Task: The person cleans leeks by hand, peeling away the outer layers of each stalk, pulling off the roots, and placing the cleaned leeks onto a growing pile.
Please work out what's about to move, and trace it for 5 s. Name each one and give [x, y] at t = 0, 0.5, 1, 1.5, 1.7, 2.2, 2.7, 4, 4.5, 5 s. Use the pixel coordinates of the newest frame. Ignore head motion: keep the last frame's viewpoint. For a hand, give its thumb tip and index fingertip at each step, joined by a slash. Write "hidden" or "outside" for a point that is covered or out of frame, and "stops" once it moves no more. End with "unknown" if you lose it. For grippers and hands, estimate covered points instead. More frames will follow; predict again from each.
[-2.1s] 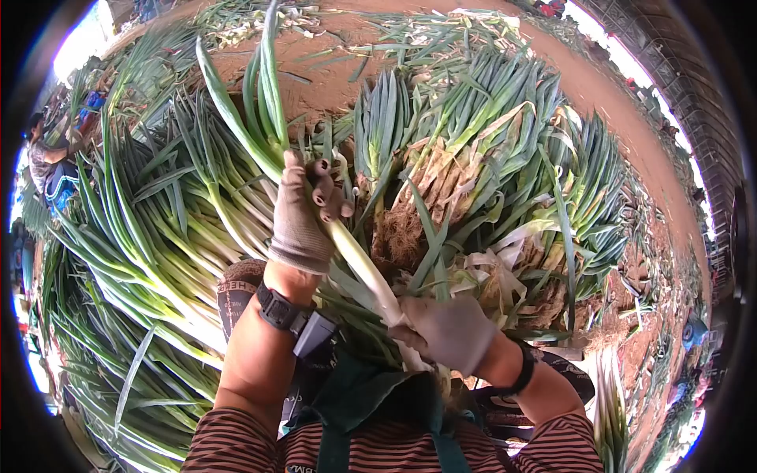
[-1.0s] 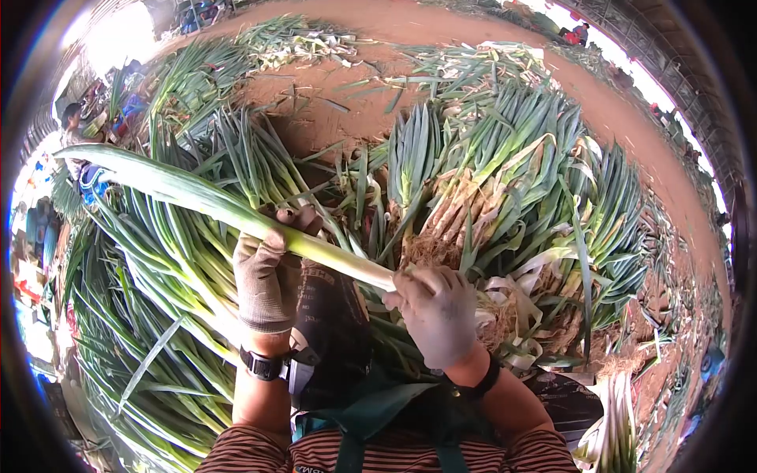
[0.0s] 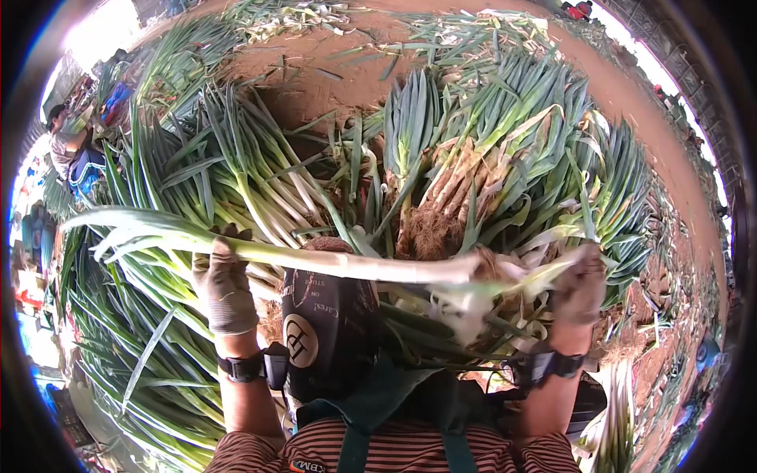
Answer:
slender leek with a curved white stalk: [254, 252] [246, 252] [276, 208] [271, 212] [271, 215] [263, 181] [265, 240] [280, 227] [337, 221] [204, 210]
left hand: [217, 241]/[216, 229] [221, 251]/[219, 226] [364, 275]/[358, 248] [337, 274]/[335, 244] [299, 271]/[308, 255] [385, 286]/[394, 276] [214, 228]/[278, 216] [244, 181]/[257, 198] [302, 181]/[324, 196] [160, 152]/[179, 162]
right hand: [595, 245]/[583, 257] [421, 288]/[431, 251] [409, 320]/[424, 299] [420, 338]/[431, 314] [418, 339]/[431, 315] [444, 358]/[438, 339] [420, 349]/[435, 312] [560, 431]/[560, 420] [459, 332]/[455, 287] [563, 304]/[562, 291]

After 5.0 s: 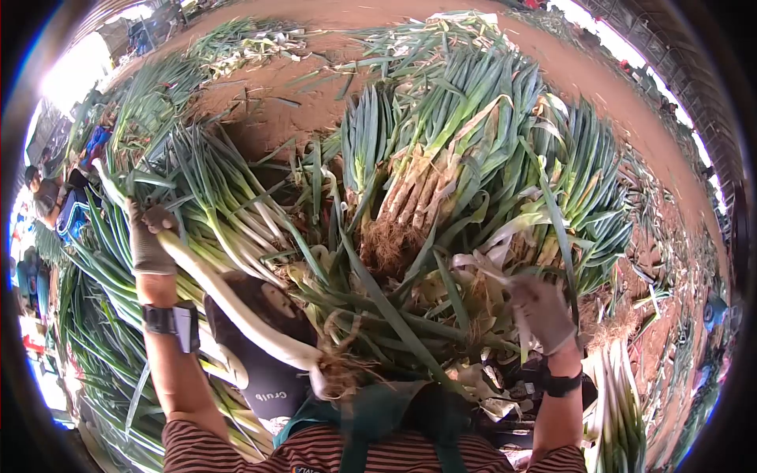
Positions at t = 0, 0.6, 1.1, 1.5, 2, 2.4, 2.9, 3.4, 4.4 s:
slender leek with a curved white stalk: [172, 245] [173, 223] stops
thick leek with long fanned leaves: [362, 186] [362, 186] [362, 186] [356, 195] [329, 210] [339, 214] [320, 200] [308, 162] [300, 175]
left hand: [129, 199]/[144, 206] [102, 231]/[106, 226] [238, 190]/[248, 193] [264, 191]/[273, 196] [329, 212]/[334, 207] [359, 231]/[357, 235] [391, 337]/[381, 325] [311, 188]/[345, 188] [274, 168]/[277, 154]
right hand: [514, 294]/[514, 281] [378, 266]/[381, 258] [352, 225]/[369, 221] [358, 242]/[360, 242] [382, 318]/[404, 305] [405, 329]/[424, 315] [413, 312]/[425, 303] [393, 350]/[378, 345] [397, 325]/[420, 305]

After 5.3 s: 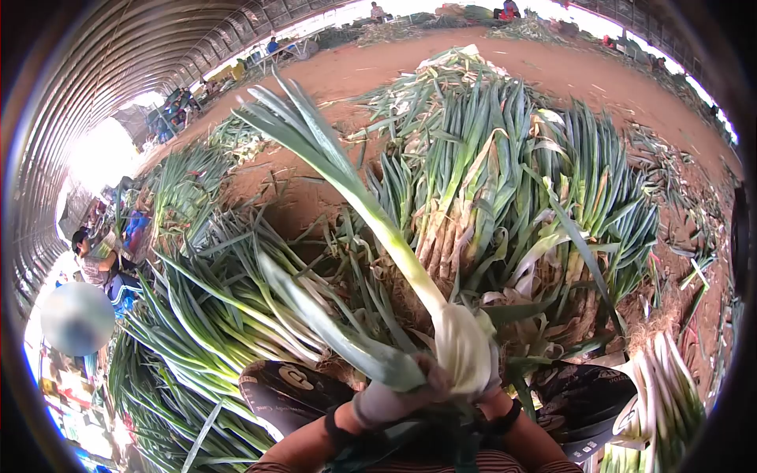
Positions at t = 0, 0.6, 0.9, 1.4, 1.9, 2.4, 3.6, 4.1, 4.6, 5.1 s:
thick leek with long fanned leaves: [390, 239] [335, 249] [334, 277] [334, 267] [388, 259] [341, 264] [272, 303] [287, 326] [279, 320] [294, 328]
left hand: [439, 396]/[436, 384] [296, 246]/[315, 240] [307, 273]/[318, 262] [317, 282]/[312, 280] [389, 382]/[380, 375] [322, 273]/[341, 275] [245, 270]/[255, 275] [269, 288]/[274, 296] [256, 293]/[260, 297] [270, 293]/[281, 288]
right hand: [473, 340]/[458, 325] [443, 344]/[470, 326] [434, 395]/[430, 366] [430, 370]/[433, 351] [441, 358]/[454, 340] [420, 385]/[407, 370] [413, 394]/[436, 364] [373, 390]/[380, 377] [540, 441]/[545, 417] [352, 383]/[368, 388]

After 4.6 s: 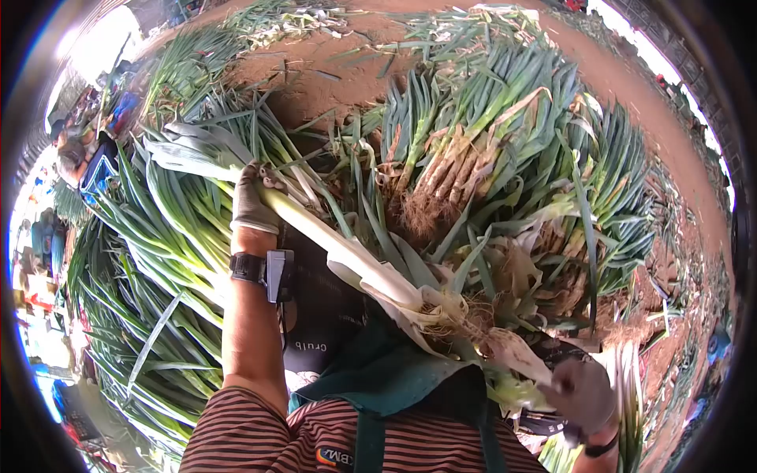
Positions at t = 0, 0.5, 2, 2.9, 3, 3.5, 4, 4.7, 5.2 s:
thick leek with long fanned leaves: [274, 199] [308, 201] [120, 313] hidden hidden hidden hidden hidden hidden
thick leek with bent leaves: [412, 160] [412, 160] [412, 160] [412, 160] [412, 160] [412, 160] [412, 153] [367, 149] [333, 144]
left hand: [255, 161]/[259, 167] [283, 155]/[300, 151] [100, 283]/[109, 284] [155, 261]/[153, 249] [210, 163]/[216, 148] [329, 114]/[336, 125] [317, 118]/[326, 126] [365, 130]/[365, 124] [317, 108]/[324, 100]
right hand: [539, 399]/[550, 374] [379, 285]/[381, 297] [505, 273]/[504, 262] [496, 246]/[493, 237] [467, 232]/[463, 225] [397, 202]/[404, 198] [404, 172]/[401, 181] [376, 174]/[394, 153] [450, 181]/[447, 186]

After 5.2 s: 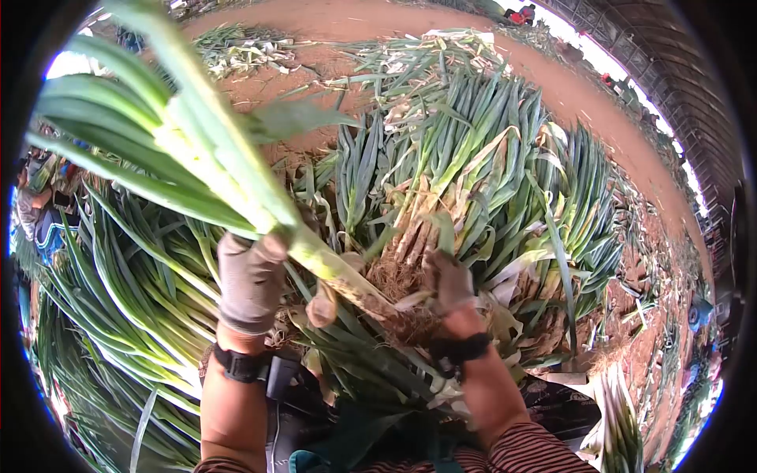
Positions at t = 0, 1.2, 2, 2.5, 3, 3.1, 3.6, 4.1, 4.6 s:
thick leek with bent leaves: [296, 240] [350, 233] [386, 227] [346, 217] [307, 248] [326, 259] [328, 264] [301, 272] [243, 275]
left hand: [280, 236]/[285, 209] [342, 255]/[338, 250] [402, 286]/[385, 257] [388, 419]/[399, 407] [292, 243]/[304, 225] [308, 250]/[313, 230] [319, 265]/[323, 235] [266, 244]/[280, 241] [189, 248]/[217, 242]
right hand: [428, 259]/[424, 262] [383, 332]/[400, 314] [425, 364]/[420, 345] [431, 388]/[421, 364] [416, 331]/[450, 308] [395, 314]/[431, 286] [358, 281]/[362, 270] [379, 358]/[389, 338] [487, 415]/[486, 389]

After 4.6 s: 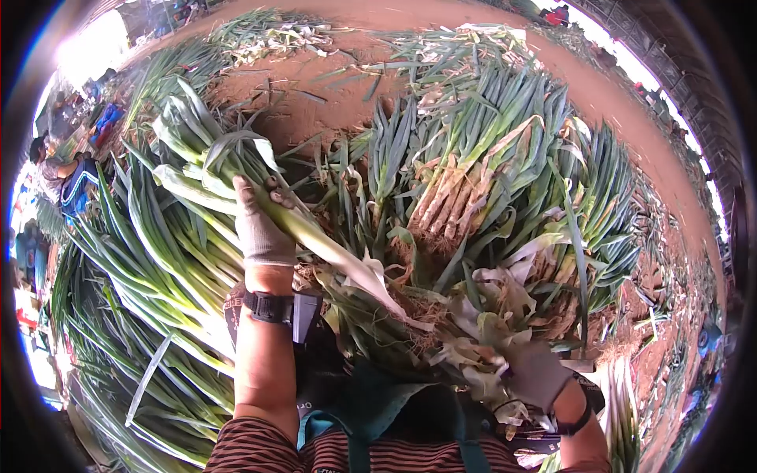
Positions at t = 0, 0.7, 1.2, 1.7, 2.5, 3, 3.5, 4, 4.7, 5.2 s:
thick leek with bent leaves: [282, 213] [304, 228] [308, 208] [354, 204] [390, 181] [382, 148] [373, 162] [344, 194] [304, 217] [296, 222]
left hand: [239, 176]/[265, 176] [257, 185]/[291, 184] [261, 188]/[300, 167] [333, 185]/[347, 189] [395, 327]/[400, 337] [369, 165]/[403, 182] [417, 290]/[415, 290] [332, 157]/[350, 160] [285, 176]/[289, 172] [281, 183]/[285, 181]
right hand: [494, 372]/[496, 344] [449, 392]/[450, 379] [433, 348]/[440, 311] [444, 313]/[452, 300] [451, 285]/[467, 276] [436, 331]/[431, 312] [453, 311]/[466, 281] [434, 328]/[445, 293] [463, 362]/[468, 357] [507, 325]/[502, 298]

